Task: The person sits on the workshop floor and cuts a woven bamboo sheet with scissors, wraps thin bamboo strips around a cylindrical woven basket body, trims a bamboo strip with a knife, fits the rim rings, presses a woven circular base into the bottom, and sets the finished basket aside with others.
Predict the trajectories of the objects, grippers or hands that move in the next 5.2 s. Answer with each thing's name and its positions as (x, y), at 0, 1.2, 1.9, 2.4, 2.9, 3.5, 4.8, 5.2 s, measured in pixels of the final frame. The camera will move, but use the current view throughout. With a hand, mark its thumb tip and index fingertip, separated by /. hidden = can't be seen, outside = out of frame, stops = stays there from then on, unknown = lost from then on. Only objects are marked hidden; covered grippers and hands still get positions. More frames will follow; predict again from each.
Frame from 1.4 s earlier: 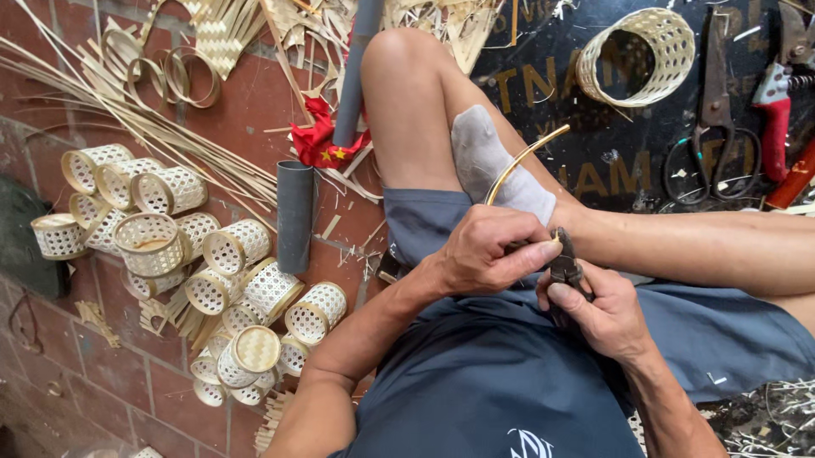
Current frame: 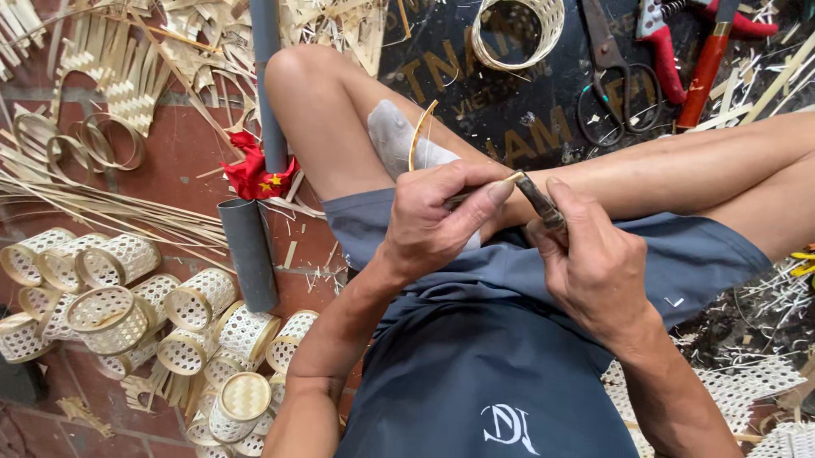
thin curved bamboo strip: (413, 149) (435, 143) (547, 204) (661, 203) (646, 214) (651, 208) (533, 36) (530, 37)
cylindrical woven basket body: (517, 28) (517, 28) (517, 28) (517, 28) (517, 28) (521, 65) (540, 56) (538, 60)
left hand: (500, 188)/(503, 174) (357, 160)/(376, 155) (426, 123)/(450, 141) (483, 37)/(472, 23) (462, 37)/(452, 38) (478, 50)/(472, 56) (496, 132)/(506, 122) (505, 120)/(507, 113)
right hand: (532, 224)/(555, 178) (745, 301)/(760, 296) (687, 225)/(651, 211) (793, 251)/(754, 248) (759, 253)/(720, 258) (773, 243)/(748, 233) (539, 133)/(548, 118) (546, 134)/(545, 121)

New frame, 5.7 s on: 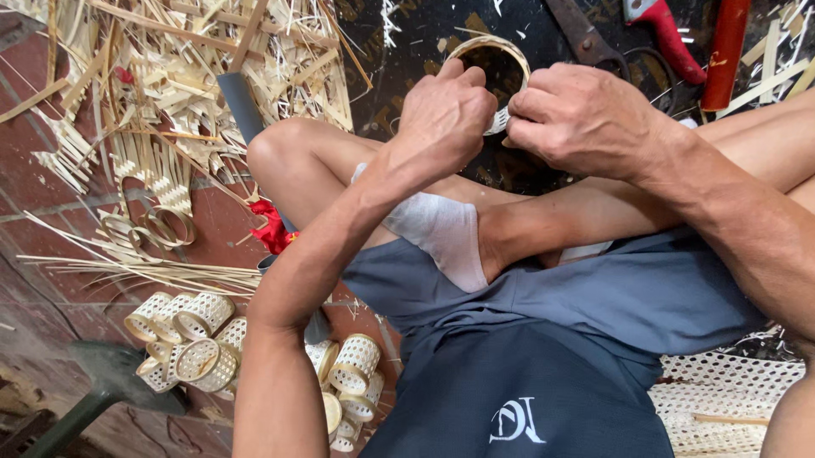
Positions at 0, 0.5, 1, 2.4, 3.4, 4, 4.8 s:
thin curved bamboo strip: (489, 42) (488, 35) (499, 25) (471, 47) (482, 144) (456, 213) (458, 220)
cylindrical woven basket body: (488, 84) (482, 80) (478, 72) (480, 70) (456, 157) (438, 218) (440, 209)
left hand: (473, 124)/(475, 125) (467, 132)/(473, 107) (469, 142)/(477, 113) (462, 150)/(476, 120) (446, 257)/(458, 216) (425, 291)/(438, 261) (432, 269)/(438, 254)
right hand: (530, 140)/(526, 127) (517, 129)/(508, 115) (501, 107)/(505, 107) (481, 69)/(482, 41) (591, 145)/(579, 135) (484, 262)/(481, 248) (497, 259)/(488, 244)

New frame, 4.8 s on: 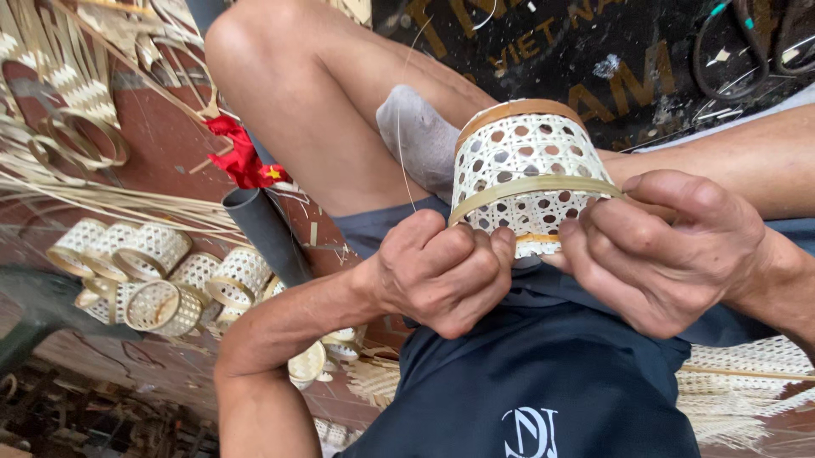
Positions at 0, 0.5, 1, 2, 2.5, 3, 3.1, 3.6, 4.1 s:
thin curved bamboo strip: (532, 184) (533, 191) (539, 180) (546, 162) (548, 135) (511, 109) (511, 116) (474, 99) outside
cylindrical woven basket body: (530, 176) (532, 181) (534, 181) (541, 184) (541, 172) (520, 164) (513, 168) (489, 163) outside
left hand: (484, 245)/(504, 232) (493, 240)/(509, 235) (499, 268)/(532, 231) (452, 251)/(478, 223) (451, 254)/(479, 229) (501, 256)/(519, 222) (525, 258)/(536, 238) (436, 154)/(435, 105) outside
right hand: (579, 243)/(575, 224) (581, 245)/(581, 232) (583, 266)/(574, 248) (548, 261)/(534, 250) (552, 245)/(547, 229) (658, 176)/(633, 139) (581, 165)/(585, 132) (499, 103)/(551, 115) outside

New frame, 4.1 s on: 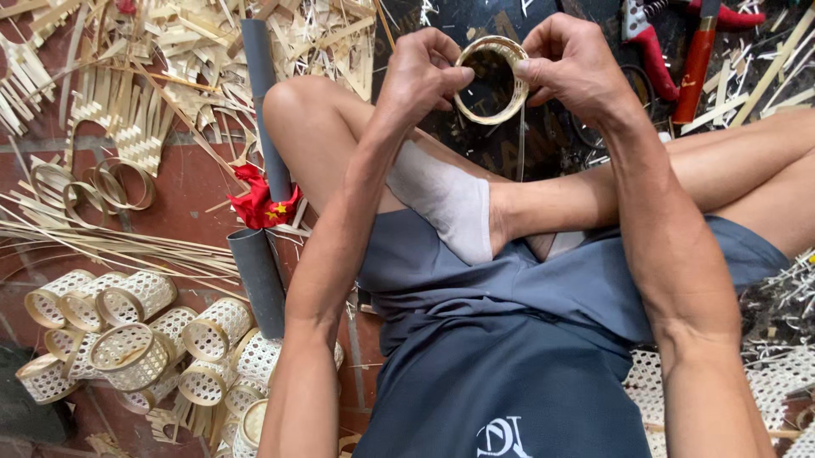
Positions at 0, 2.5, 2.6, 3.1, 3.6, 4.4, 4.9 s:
cylindrical woven basket body: (492, 80) (508, 61) (504, 60) (509, 59) (511, 58) (515, 49) (509, 56)
round woven bamboo base: hidden outside (575, 10) (510, 56) (512, 54) (515, 46) (509, 53)
left hand: (465, 73)/(456, 61) (473, 66)/(470, 40) (474, 73)/(469, 35) (467, 52)/(471, 20) (472, 56)/(475, 23) (493, 66)/(480, 14) (495, 55)/(483, 24)
right hand: (515, 63)/(522, 56) outside (626, 5)/outside (539, 62)/(542, 53) (539, 61)/(546, 55) (540, 49)/(555, 33) (520, 45)/(526, 25)

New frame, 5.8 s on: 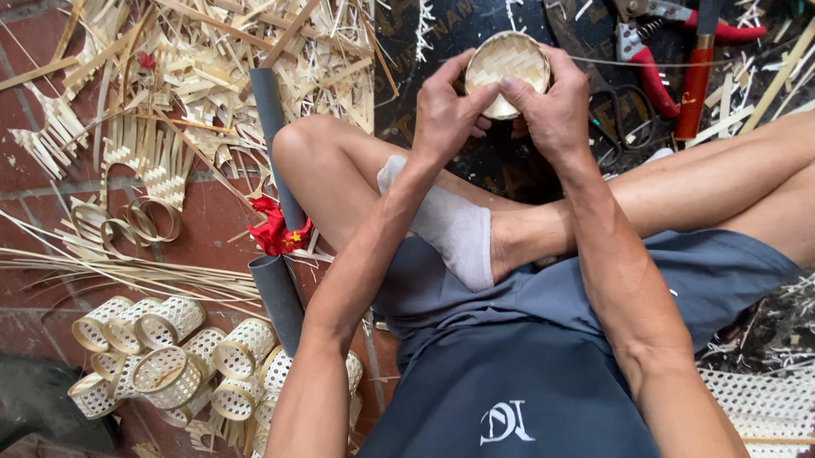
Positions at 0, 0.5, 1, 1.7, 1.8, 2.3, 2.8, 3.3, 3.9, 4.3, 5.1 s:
cylindrical woven basket body: (507, 76) (507, 75) (507, 76) (506, 78) (506, 79) (502, 79) (501, 80) (501, 81) (500, 75) (505, 90) (499, 108)
round woven bamboo base: (507, 74) (507, 73) (507, 75) (506, 77) (506, 78) (502, 77) (501, 79) (500, 83) (498, 77) (505, 89) (499, 107)
left hand: (494, 84)/(479, 49) (501, 100)/(475, 46) (503, 100)/(478, 47) (500, 111)/(475, 48) (500, 116)/(474, 50) (497, 111)/(471, 40) (489, 100)/(464, 40) (498, 49)/(502, 37) (498, 40)/(504, 18) (480, 104)/(467, 95) (478, 115)/(463, 90)
right hand: (504, 75)/(520, 44) (508, 77)/(520, 46) (514, 85)/(522, 45) (511, 104)/(508, 59) (509, 105)/(507, 60) (511, 110)/(504, 47) (521, 88)/(527, 44) (510, 51)/(502, 36) (511, 46)/(505, 29) (531, 97)/(542, 86) (527, 108)/(543, 96)

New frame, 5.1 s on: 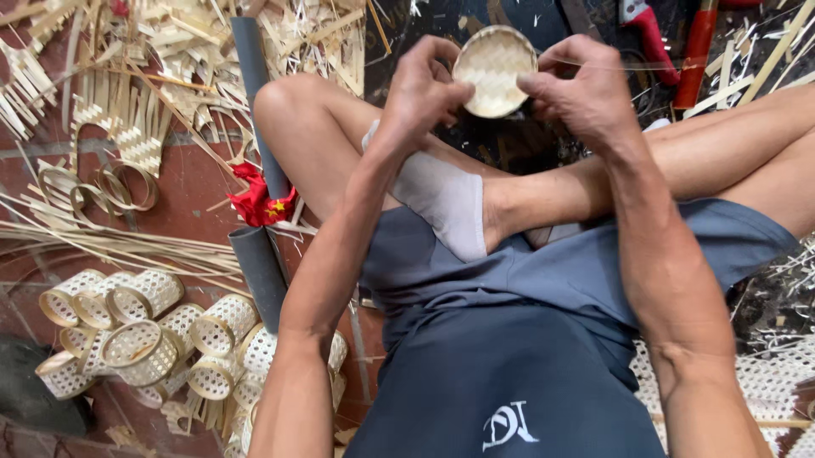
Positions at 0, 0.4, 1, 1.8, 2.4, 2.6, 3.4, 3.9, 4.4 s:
cylindrical woven basket body: (494, 73) (501, 98) (504, 107) (521, 111) (520, 70) (518, 73) (520, 86) (510, 91) (499, 91)
round woven bamboo base: (494, 71) (501, 101) (504, 109) (521, 112) (519, 68) (517, 71) (520, 88) (509, 92) (498, 92)
left hand: (472, 80)/(457, 53) (493, 74)/(480, 59) (494, 76)/(489, 77) (508, 82)/(503, 86) (489, 77)/(484, 46) (489, 74)/(486, 60) (486, 65)/(494, 40) (487, 67)/(485, 36) (262, 78)/(253, 74)
right hand: (523, 73)/(540, 60) (516, 84)/(526, 76) (516, 86)/(529, 83) (546, 107)/(564, 103) (532, 77)/(553, 74) (535, 83)/(553, 80) (541, 43)/(541, 47) (524, 48)/(532, 39) unknown

